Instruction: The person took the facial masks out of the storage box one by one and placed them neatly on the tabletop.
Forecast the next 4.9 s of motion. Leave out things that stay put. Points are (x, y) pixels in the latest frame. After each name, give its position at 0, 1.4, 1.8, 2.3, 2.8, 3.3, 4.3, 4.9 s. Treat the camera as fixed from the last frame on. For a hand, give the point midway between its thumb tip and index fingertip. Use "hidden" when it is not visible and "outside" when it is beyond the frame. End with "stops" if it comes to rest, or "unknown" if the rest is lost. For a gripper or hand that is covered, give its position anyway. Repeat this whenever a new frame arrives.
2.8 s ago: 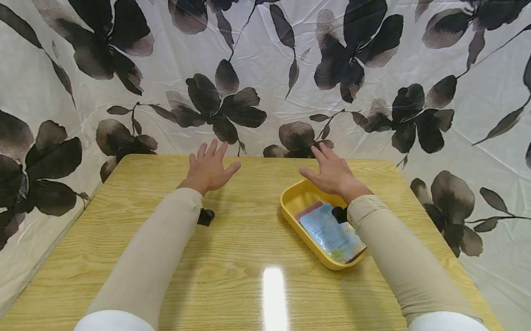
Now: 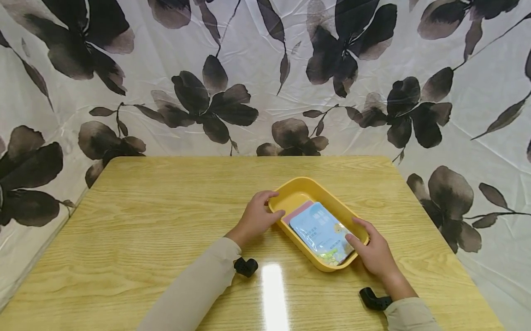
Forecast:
light blue facial mask packet with yellow-green print: (322, 234) (322, 234) (326, 231) (326, 231) (326, 229) (327, 230) (327, 225) (306, 205)
left hand: (274, 201) (303, 200) (309, 209) (309, 213) (313, 211) (321, 213) (316, 211) (292, 191)

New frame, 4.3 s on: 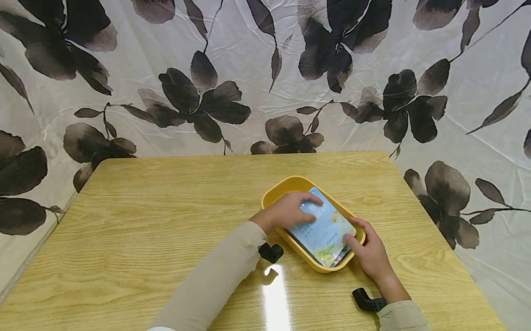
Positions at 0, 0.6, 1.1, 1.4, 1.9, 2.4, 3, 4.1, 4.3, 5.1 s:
light blue facial mask packet with yellow-green print: (321, 227) (299, 206) (277, 189) (267, 181) (252, 172) (245, 171) (242, 177) stops
left hand: (311, 211) (286, 191) (262, 176) (250, 168) (236, 160) (229, 162) (228, 169) stops

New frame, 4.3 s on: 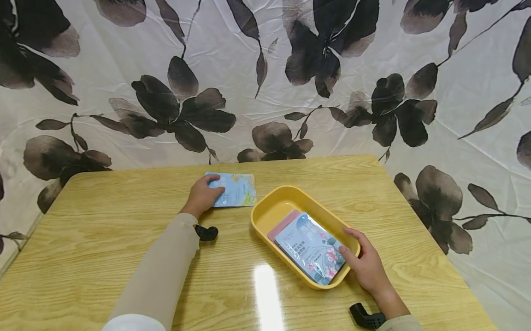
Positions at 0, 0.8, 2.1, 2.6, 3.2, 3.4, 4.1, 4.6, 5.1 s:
left hand: (216, 182) (215, 183) (227, 172) (248, 174) (279, 191) (287, 196) (296, 212) (294, 219) (294, 220)

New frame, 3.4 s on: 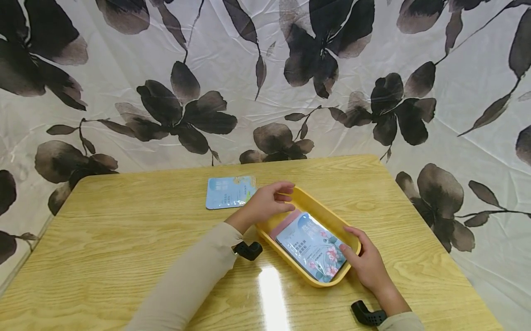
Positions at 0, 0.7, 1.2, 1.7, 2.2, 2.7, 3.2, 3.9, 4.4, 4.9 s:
blue facial mask packet with pink flowers: (312, 246) (312, 246) (312, 246) (312, 246) (312, 246) (311, 248) (310, 245) (307, 237) (288, 218) (264, 202)
left hand: (287, 196) (296, 211) (295, 218) (295, 219) (297, 222) (299, 230) (301, 232) (296, 223) (279, 206) (253, 192)

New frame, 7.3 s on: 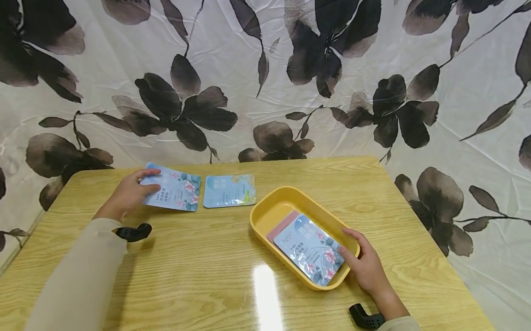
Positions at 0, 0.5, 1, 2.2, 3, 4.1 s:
left hand: (156, 177) (160, 179) (161, 182) (152, 178) (209, 170) (280, 208)

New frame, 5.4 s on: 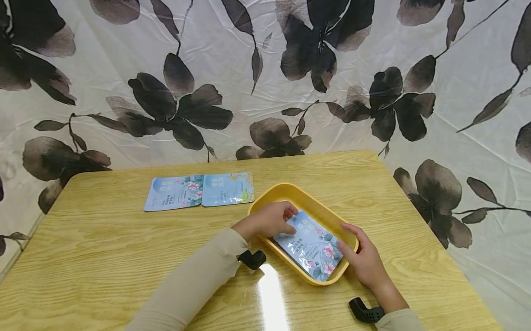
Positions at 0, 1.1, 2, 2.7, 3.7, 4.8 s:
blue facial mask packet with pink flowers: (309, 246) (308, 245) (308, 241) (279, 220) (213, 207) (170, 226)
left hand: (289, 223) (297, 224) (298, 227) (265, 206) (197, 196) (155, 214)

